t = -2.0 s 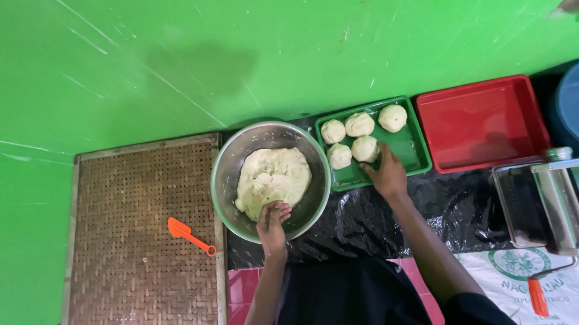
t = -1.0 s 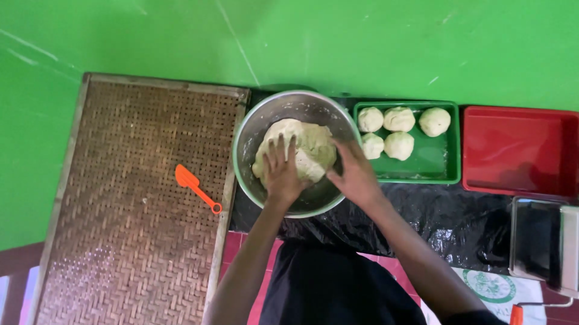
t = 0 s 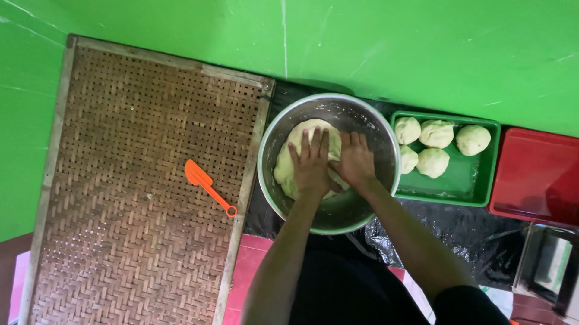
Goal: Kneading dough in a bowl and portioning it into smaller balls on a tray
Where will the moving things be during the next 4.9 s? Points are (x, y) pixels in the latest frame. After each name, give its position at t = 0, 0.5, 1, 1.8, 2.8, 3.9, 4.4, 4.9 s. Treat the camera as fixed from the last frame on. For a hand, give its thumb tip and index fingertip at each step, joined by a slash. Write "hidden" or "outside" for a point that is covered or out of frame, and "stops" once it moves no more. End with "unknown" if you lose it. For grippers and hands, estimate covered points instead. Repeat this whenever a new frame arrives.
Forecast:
small pale dough portion: hidden hidden hidden hidden (362, 182) (376, 167) (370, 159) (364, 174)
left hand: (337, 190)/(325, 133) (336, 182)/(323, 132) (322, 156)/(324, 132) (342, 181)/(329, 137) (336, 169)/(347, 142) (364, 173)/(351, 147) (354, 175)/(352, 145) (349, 156)/(348, 139)
right hand: (331, 164)/(343, 139) (334, 167)/(341, 153) (335, 194)/(340, 182) (350, 184)/(349, 143) (350, 185)/(360, 172) (365, 181)/(372, 150) (356, 164)/(369, 149) (350, 179)/(365, 170)

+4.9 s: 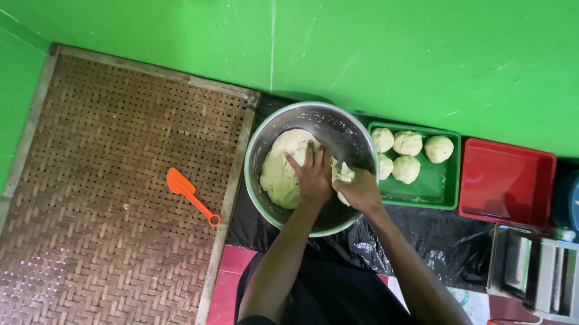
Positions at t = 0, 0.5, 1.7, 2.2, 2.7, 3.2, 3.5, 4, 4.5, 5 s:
small pale dough portion: (345, 180) (353, 195) (336, 173) (343, 180) (354, 194) (367, 199) (357, 184) (338, 175) (368, 185) (350, 180)
left hand: (330, 162)/(329, 147) (328, 163)/(328, 150) (327, 177)/(331, 151) (328, 176)/(334, 154) (330, 177)/(336, 156) (338, 182)/(335, 157) (341, 184)/(335, 155) (332, 180)/(336, 156) (330, 174)/(335, 157) (340, 182)/(337, 154)
right hand: (332, 184)/(345, 176) (342, 200)/(356, 189) (327, 184)/(324, 164) (339, 183)/(345, 175) (349, 196)/(353, 193) (362, 192)/(362, 186) (349, 184)/(350, 162) (333, 182)/(336, 172) (364, 178)/(363, 171) (344, 176)/(345, 163)

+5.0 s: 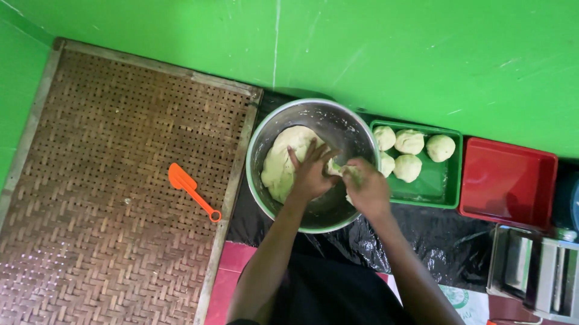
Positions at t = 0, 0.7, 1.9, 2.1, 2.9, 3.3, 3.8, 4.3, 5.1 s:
large pale dough mass: (289, 163) (292, 165) (298, 156) (298, 154) (304, 161) stops
small pale dough portion: (352, 178) (341, 172) (381, 180) (380, 177) (369, 179) (356, 178) (363, 184) (371, 195) (372, 197)
left hand: (342, 180)/(339, 152) (335, 176)/(337, 159) (343, 164)/(347, 148) (343, 160)/(346, 144) (362, 158)/(380, 152) (374, 170)/(365, 171) (347, 152)/(345, 165) (357, 165)/(356, 154) (368, 160)/(393, 148)
right hand: (346, 174)/(347, 161) (336, 175)/(340, 165) (410, 168)/(395, 150) (410, 163)/(396, 147) (405, 162)/(367, 157) (388, 153)/(369, 173) (407, 174)/(375, 157) (374, 189)/(365, 179) (416, 157)/(390, 145)

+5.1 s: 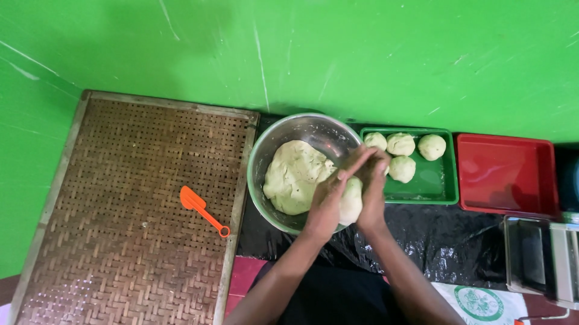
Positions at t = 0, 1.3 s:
left hand: (337, 165)/(364, 153) (342, 165)/(345, 147)
right hand: (383, 158)/(362, 151) (336, 194)/(339, 189)

